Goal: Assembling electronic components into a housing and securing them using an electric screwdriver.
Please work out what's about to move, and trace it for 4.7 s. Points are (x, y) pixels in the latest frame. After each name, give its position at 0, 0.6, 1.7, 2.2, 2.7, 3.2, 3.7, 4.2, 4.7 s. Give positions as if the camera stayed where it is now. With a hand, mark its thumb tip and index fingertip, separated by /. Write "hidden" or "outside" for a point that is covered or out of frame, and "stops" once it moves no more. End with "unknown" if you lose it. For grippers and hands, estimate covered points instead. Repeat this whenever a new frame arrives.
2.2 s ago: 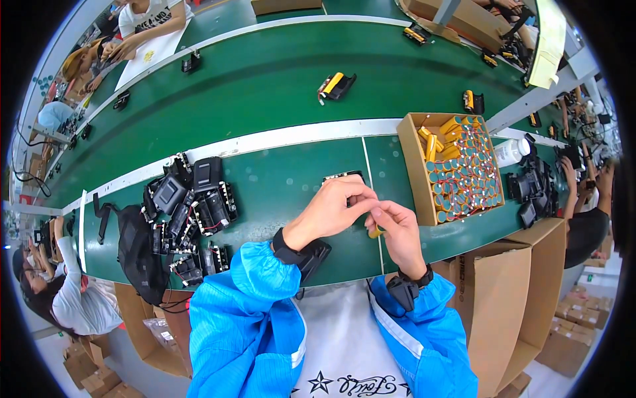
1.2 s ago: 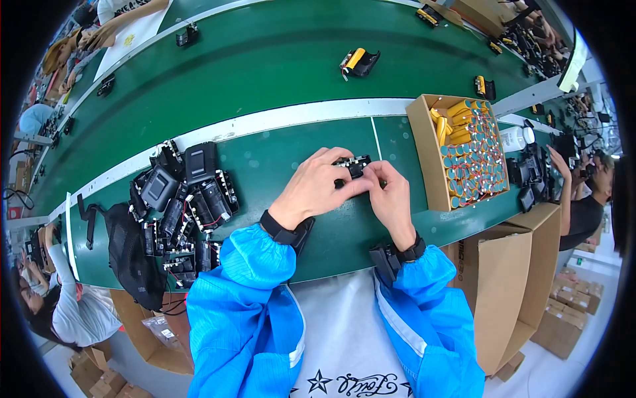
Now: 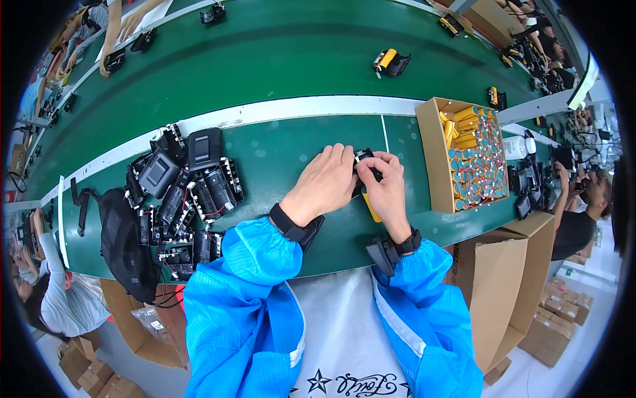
yellow cylindrical battery with wires: (372, 207) (373, 204) (390, 173) (375, 172) (391, 162) (378, 168) (391, 163) (374, 165) (361, 167)
left hand: (349, 177)/(346, 157) (341, 187)/(345, 166) (351, 186)/(344, 153) (349, 183)/(345, 152) (352, 181)/(345, 155) (353, 181)/(346, 153) (354, 183)/(345, 151) (351, 182)/(340, 147) (336, 187)/(346, 167)
right hand: (359, 170)/(360, 165) (359, 165)/(358, 163) (376, 188)/(385, 167) (366, 189)/(371, 166) (382, 180)/(387, 154) (366, 189)/(372, 160) (381, 182)/(386, 151) (355, 180)/(368, 153) (351, 180)/(361, 154)

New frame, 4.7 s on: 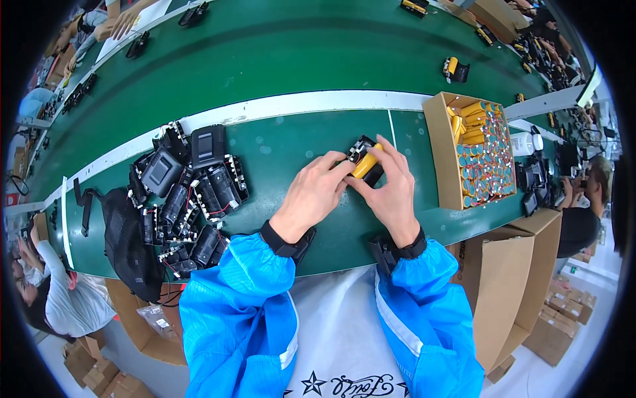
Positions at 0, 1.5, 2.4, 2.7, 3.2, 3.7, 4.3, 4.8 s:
black plastic housing with circuit board: (366, 162) (369, 131) (352, 76) stops
yellow cylindrical battery with wires: (367, 162) (363, 116) (344, 72) stops
black plastic housing with circuit board: (216, 193) (216, 193) (200, 196) (204, 188) (368, 204) (365, 197) (370, 198) (371, 189)
yellow cylindrical battery with wires: hidden hidden (469, 126) (511, 175) (401, 234) (395, 233) (386, 226) (378, 237)
left hand: (342, 183)/(352, 162) (364, 129)/(355, 123) (208, 220)/(209, 193) (215, 212)/(217, 200) (341, 208)/(350, 201) (363, 202)/(347, 176) (365, 204)/(357, 185) (361, 206)/(359, 180)
right hand: (357, 175)/(367, 149) (455, 112)/(454, 100) (482, 119)/(481, 119) (536, 160)/(532, 156) (398, 198)/(390, 200) (390, 199)/(382, 199) (387, 194)/(379, 194) (370, 196)/(365, 195)

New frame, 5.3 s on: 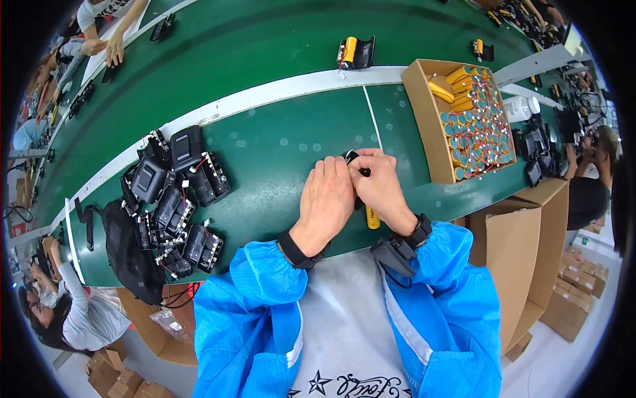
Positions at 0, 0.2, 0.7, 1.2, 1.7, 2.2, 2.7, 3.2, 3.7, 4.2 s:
black plastic housing with circuit board: (355, 170) (362, 171) (367, 173) (369, 170) (361, 166) (358, 171) (353, 168) (357, 168) (362, 166) (364, 165)
yellow cylindrical battery with wires: (372, 214) (375, 210) (394, 172) (392, 169) (367, 171) (363, 173) (349, 167) (350, 165) stops
left hand: (345, 185)/(340, 164) (349, 182)/(338, 164) (361, 181)/(343, 162) (362, 179)/(344, 160) (344, 196)/(343, 159) (330, 198)/(346, 175) (327, 195)/(334, 170) (334, 194)/(339, 173) (340, 174)/(334, 170) (340, 177)/(335, 173)
right hand: (350, 174)/(349, 175) (363, 185)/(363, 181) (399, 177)/(392, 163) (379, 188)/(382, 167) (358, 190)/(353, 174) (354, 190)/(355, 169) (344, 187)/(348, 157) (345, 186)/(358, 148) (351, 182)/(358, 145) (354, 181)/(360, 145)

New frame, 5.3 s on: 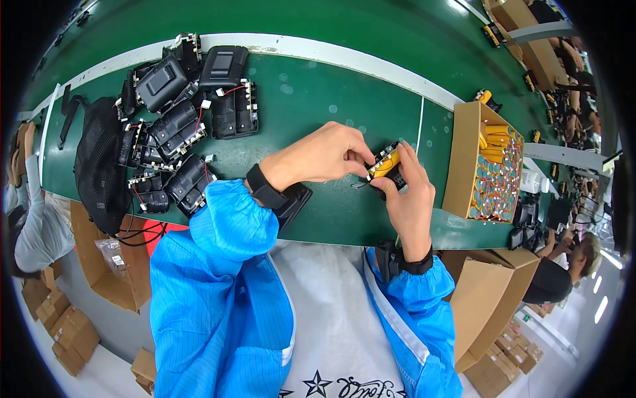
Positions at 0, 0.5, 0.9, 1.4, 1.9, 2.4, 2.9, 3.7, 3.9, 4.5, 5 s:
black plastic housing with circuit board: (387, 167) (382, 167) (386, 170) (397, 174) (402, 178) (401, 179) (399, 177) (397, 176) (393, 176) (376, 171) (362, 164)
yellow cylindrical battery with wires: (386, 164) (381, 166) (385, 167) (397, 167) (402, 172) (401, 174) (401, 171) (398, 171) (395, 170) (377, 165) (366, 162)
left hand: (366, 172)/(369, 165) (362, 168)/(368, 162) (362, 171)/(371, 165) (363, 177)/(376, 162) (366, 180)/(376, 167) (366, 180)/(381, 173) (364, 171)/(375, 166) (359, 170)/(376, 165) (358, 169)/(375, 165) (361, 168)/(372, 158) (364, 165)/(366, 157)
right hand: (381, 179)/(402, 146) (382, 179)/(401, 147) (386, 183)/(401, 149) (375, 181)/(392, 152) (378, 184)/(390, 159) (377, 186)/(387, 161) (377, 180)/(387, 155) (375, 180)/(386, 154) (372, 181)/(384, 154) (365, 187)/(407, 141) (358, 184)/(398, 140)

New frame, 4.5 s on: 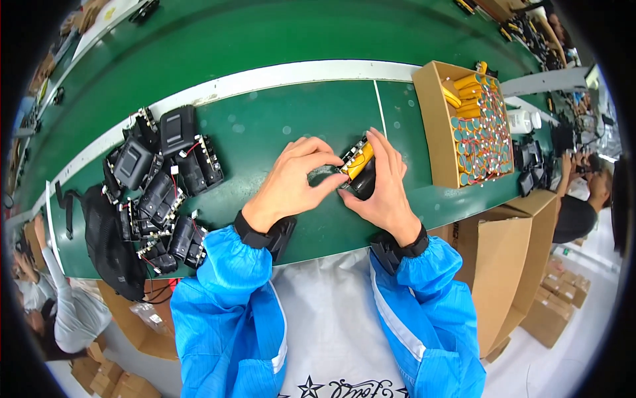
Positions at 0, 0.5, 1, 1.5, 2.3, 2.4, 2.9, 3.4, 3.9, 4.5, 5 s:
black plastic housing with circuit board: (360, 167) (360, 164) (362, 164) (357, 162) (355, 156) (355, 157) (352, 161) (364, 154) (335, 39) (339, 23) (339, 23)
yellow cylindrical battery with wires: (359, 161) (370, 160) (365, 159) (355, 158) (355, 158) (355, 159) (350, 159) (377, 151) (351, 21) (366, 6) (366, 6)
black plastic housing with circuit board: hidden hidden hidden hidden hidden hidden hidden outside outside outside (374, 67)
yellow cylindrical battery with wires: hidden hidden hidden hidden hidden hidden hidden (452, 97) (440, 90) (490, 108) (431, 184)
left hand: (335, 175)/(342, 162) (338, 170)/(337, 162) (338, 182)/(336, 172) (342, 179)/(341, 171) (337, 176)/(340, 178) (336, 176)/(340, 178) (335, 175)/(333, 168) (351, 193)/(350, 136) (323, 67)/(292, 25) outside (345, 111)/(348, 103)
right hand: (348, 190)/(370, 133) (341, 189)/(363, 134) (351, 162)/(361, 130) (356, 166)/(361, 134) (352, 161)/(370, 126) (353, 161)/(370, 126) (350, 164)/(364, 124) (349, 166)/(369, 132) (440, 90)/(440, 83) (513, 121)/(509, 117) (440, 153)/(429, 149)

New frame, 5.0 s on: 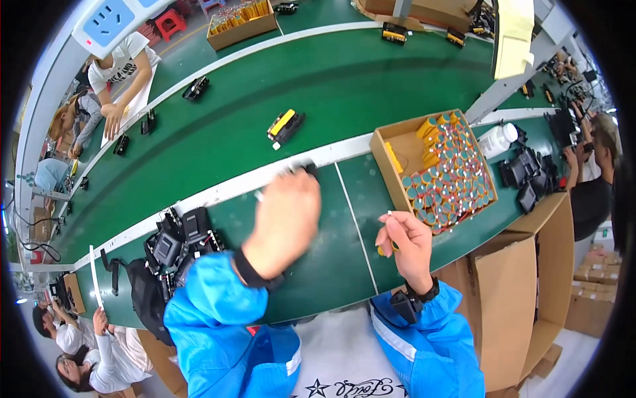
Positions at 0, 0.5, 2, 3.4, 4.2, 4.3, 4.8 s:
black plastic housing with circuit board: (301, 173) (334, 238) (335, 231) (329, 232) stops
yellow cylindrical battery with wires: (386, 248) (362, 277) (350, 263) (341, 233) (332, 223) stops
left hand: (303, 204)/(304, 198) (331, 238)/(324, 213) (332, 241)/(325, 217) (317, 248)/(321, 228) (306, 245)/(319, 233) (310, 244)/(318, 235) (322, 235)/(318, 230)
right hand: (391, 218)/(381, 217) (364, 241)/(356, 247) (345, 242)/(346, 233) (333, 247)/(328, 234) (325, 246)/(324, 227) (324, 244)/(323, 226) (327, 241)/(328, 221)

